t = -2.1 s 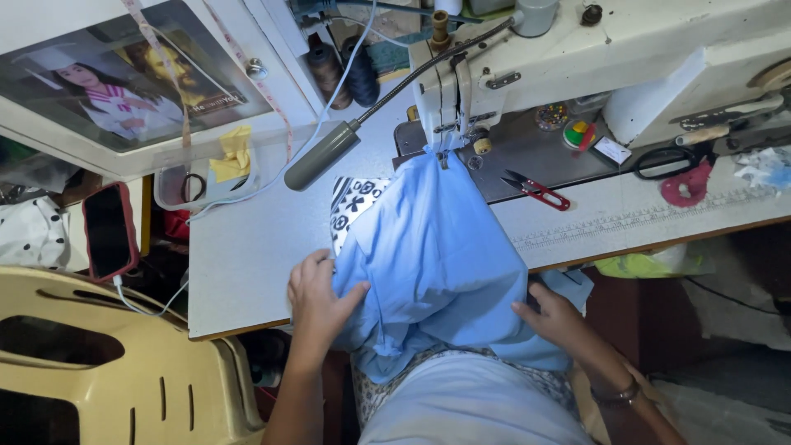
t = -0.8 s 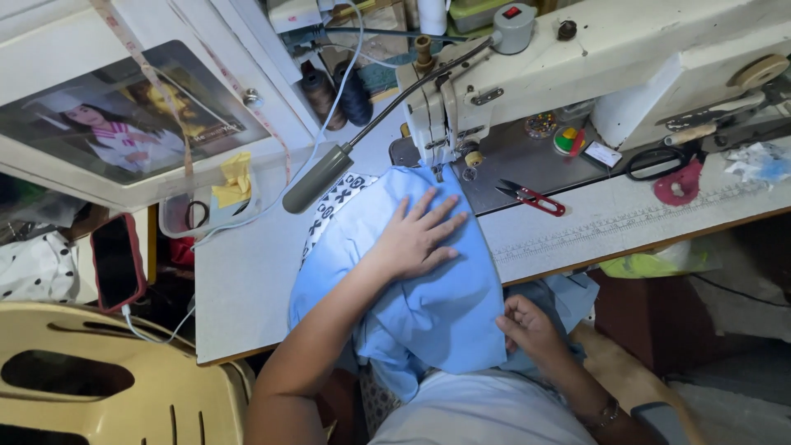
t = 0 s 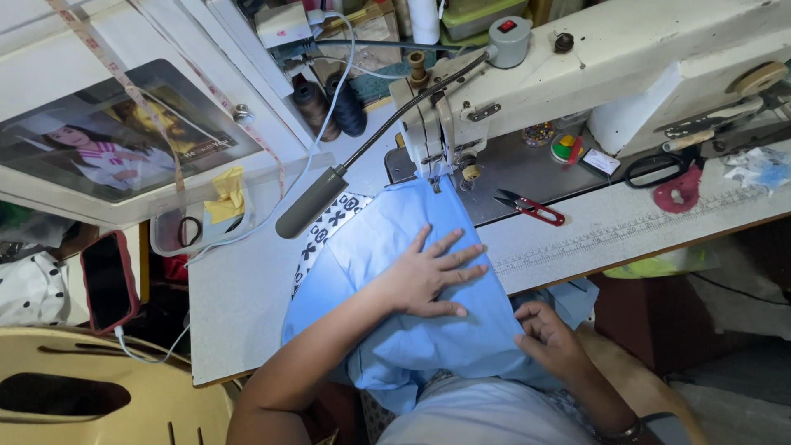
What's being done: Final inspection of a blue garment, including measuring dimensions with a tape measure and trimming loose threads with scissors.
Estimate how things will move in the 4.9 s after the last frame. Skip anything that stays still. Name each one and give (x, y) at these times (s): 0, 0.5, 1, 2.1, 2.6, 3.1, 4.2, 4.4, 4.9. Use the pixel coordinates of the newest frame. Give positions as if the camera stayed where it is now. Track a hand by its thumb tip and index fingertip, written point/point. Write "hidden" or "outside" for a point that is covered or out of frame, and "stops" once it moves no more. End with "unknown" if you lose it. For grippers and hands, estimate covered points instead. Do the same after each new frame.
light blue garment: (408, 294) (415, 301) (413, 297) (415, 287) (414, 280) (411, 272) (398, 257) stops
left hand: (462, 307)/(483, 260) (458, 281)/(466, 239) (440, 243)/(434, 208) (431, 227)/(428, 196) (425, 213)/(423, 182) (422, 199)/(419, 170) (410, 170)/(415, 143) (411, 166)/(414, 143) (409, 164)/(401, 133)
right hand: (516, 336)/(516, 318) (482, 316)/(477, 283) (475, 330)/(471, 285) (464, 327)/(466, 272) (455, 311)/(458, 255) (447, 295)/(451, 243) (434, 257)/(439, 210) (434, 254)/(438, 206) (456, 304)/(444, 273)

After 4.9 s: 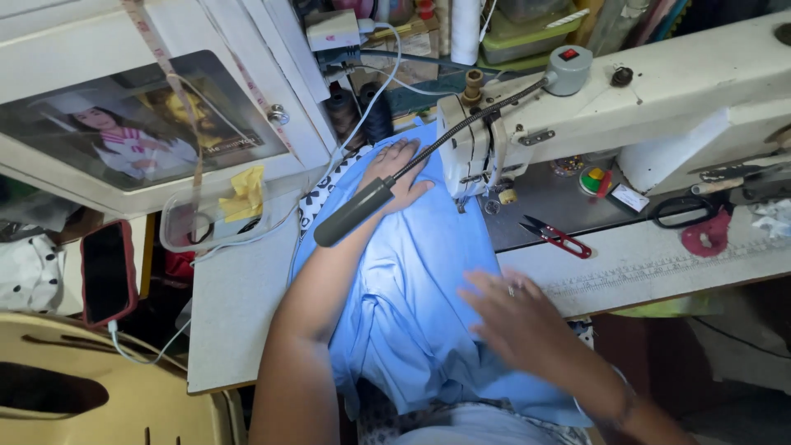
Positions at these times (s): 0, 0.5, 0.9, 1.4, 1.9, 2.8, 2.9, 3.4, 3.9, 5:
light blue garment: (408, 272) (411, 300) (415, 292) (389, 299) (381, 320) (387, 314) (388, 305) (395, 304) stops
left hand: (433, 184)/(426, 153) (334, 294)/(285, 267) (357, 321)/(331, 311) (276, 218)/(244, 196) (308, 328)/(275, 317) (313, 307)/(293, 279) (323, 292)/(297, 278) (318, 282)/(304, 275) (387, 291)/(380, 260) (420, 331)/(405, 284)

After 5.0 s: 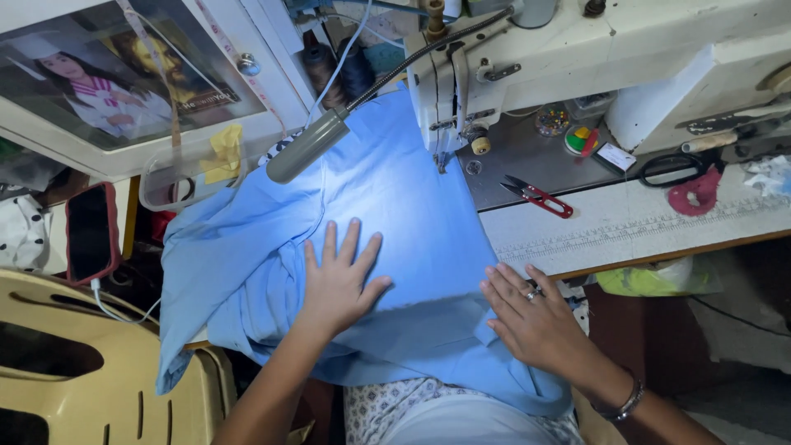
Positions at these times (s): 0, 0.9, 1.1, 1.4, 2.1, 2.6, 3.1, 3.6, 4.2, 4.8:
light blue garment: (371, 253) (359, 238) (357, 240) (355, 241) (350, 240) (354, 236) (353, 229) (351, 238) (352, 264) (346, 291)
left hand: (393, 280)/(381, 236) (382, 273)/(370, 227) (383, 272)/(370, 226) (380, 267)/(368, 222) (376, 236)/(365, 197) (368, 211)/(358, 176) (367, 185)/(354, 151) (359, 182)/(345, 147) (303, 305)/(250, 286) (186, 208)/(193, 203)
right hand: (487, 320)/(481, 283) (484, 318)/(477, 281) (484, 320)/(477, 280) (479, 316)/(475, 275) (464, 286)/(468, 247) (456, 265)/(461, 226) (451, 244)/(454, 206) (454, 245)/(456, 210) (544, 350)/(550, 312) (460, 395)/(478, 399)

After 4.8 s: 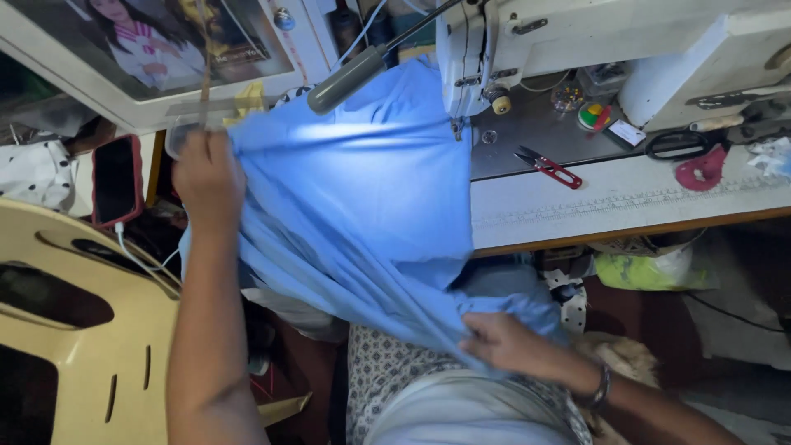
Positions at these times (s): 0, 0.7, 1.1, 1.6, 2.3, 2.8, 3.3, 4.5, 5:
light blue garment: (365, 222) (368, 236) (363, 242) (368, 250) (365, 252) (387, 240) (387, 256) stops
pink tape measure: (206, 52) (206, 52) (206, 52) (206, 52) (206, 52) outside (96, 229) (489, 272) (479, 256)
left hand: (213, 140)/(220, 136) (263, 199)/(251, 193) (281, 198)/(246, 167) (298, 219)/(293, 205) (233, 7)/outside outside outside (395, 254)/(393, 257) (370, 222)/(378, 217)
right hand: (462, 340)/(479, 345) (475, 267)/(484, 262) (494, 308)/(491, 307) (575, 267)/(580, 273) (573, 275)/(580, 277) (561, 283)/(564, 280) (571, 278)/(560, 262) unknown

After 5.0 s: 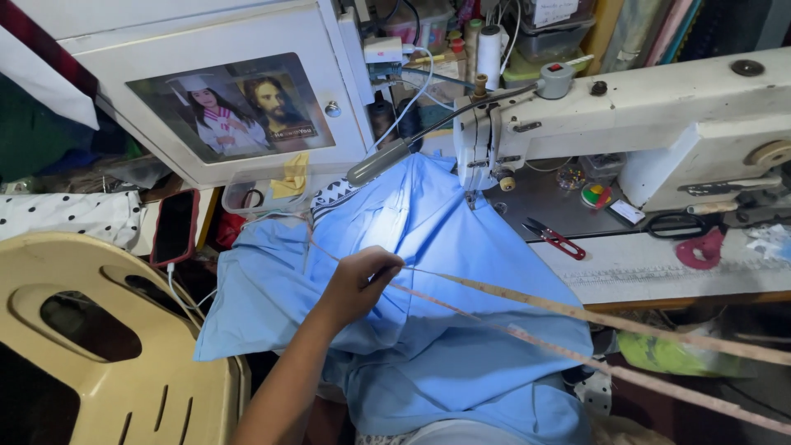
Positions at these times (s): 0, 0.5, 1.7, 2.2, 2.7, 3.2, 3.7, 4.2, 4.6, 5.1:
light blue garment: (414, 297) (414, 297) (414, 297) (414, 297) (414, 297) (401, 281) (389, 256) (385, 253) (385, 241) (387, 235)
pink tape measure: (494, 309) (498, 343) (434, 322) (417, 360) (412, 365) (405, 370) (380, 349) (372, 344) (372, 335) (372, 318)
left hand: (398, 268)/(405, 265) (472, 333)/(474, 335) (399, 322)/(414, 312) (395, 364)/(394, 352) (411, 368)/(422, 366) (376, 190)/(377, 189) (345, 148)/(347, 152) (339, 189)/(354, 152) (349, 176)/(357, 149) (355, 175)/(361, 147)

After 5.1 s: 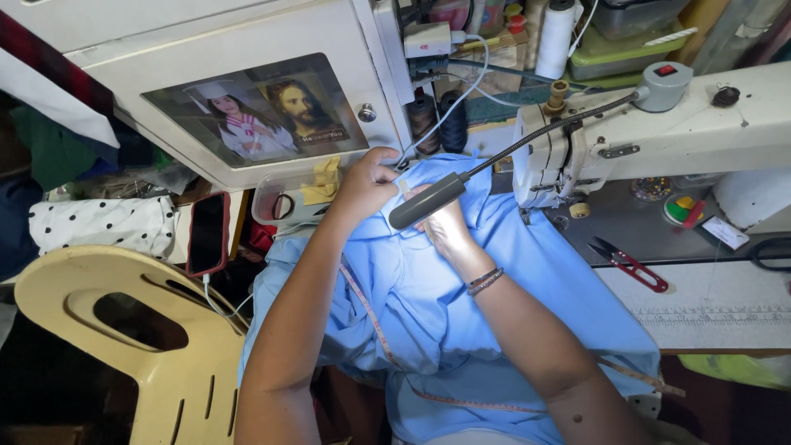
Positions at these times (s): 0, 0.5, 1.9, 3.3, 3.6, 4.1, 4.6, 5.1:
light blue garment: (439, 299) (440, 301) (441, 288) (451, 270) (458, 271) (466, 271) (463, 281) (455, 290)
pink tape measure: (420, 393) (420, 396) (474, 288) (427, 177) (435, 182) (438, 180) (430, 176) (421, 176)
left hand: (393, 192)/(399, 155) (398, 193)/(395, 156) (299, 75)/(286, 69) (356, 19)/(365, 21) outside/(380, 5) outside (384, 33)/(379, 10) (360, 52)/(360, 33)
right hand: (403, 198)/(405, 200) (403, 200)/(403, 202) (505, 333)/(498, 302) (443, 198)/(432, 171) (445, 206)/(433, 184) (449, 223)/(437, 208) (440, 229)/(429, 211) (438, 234)/(429, 212)

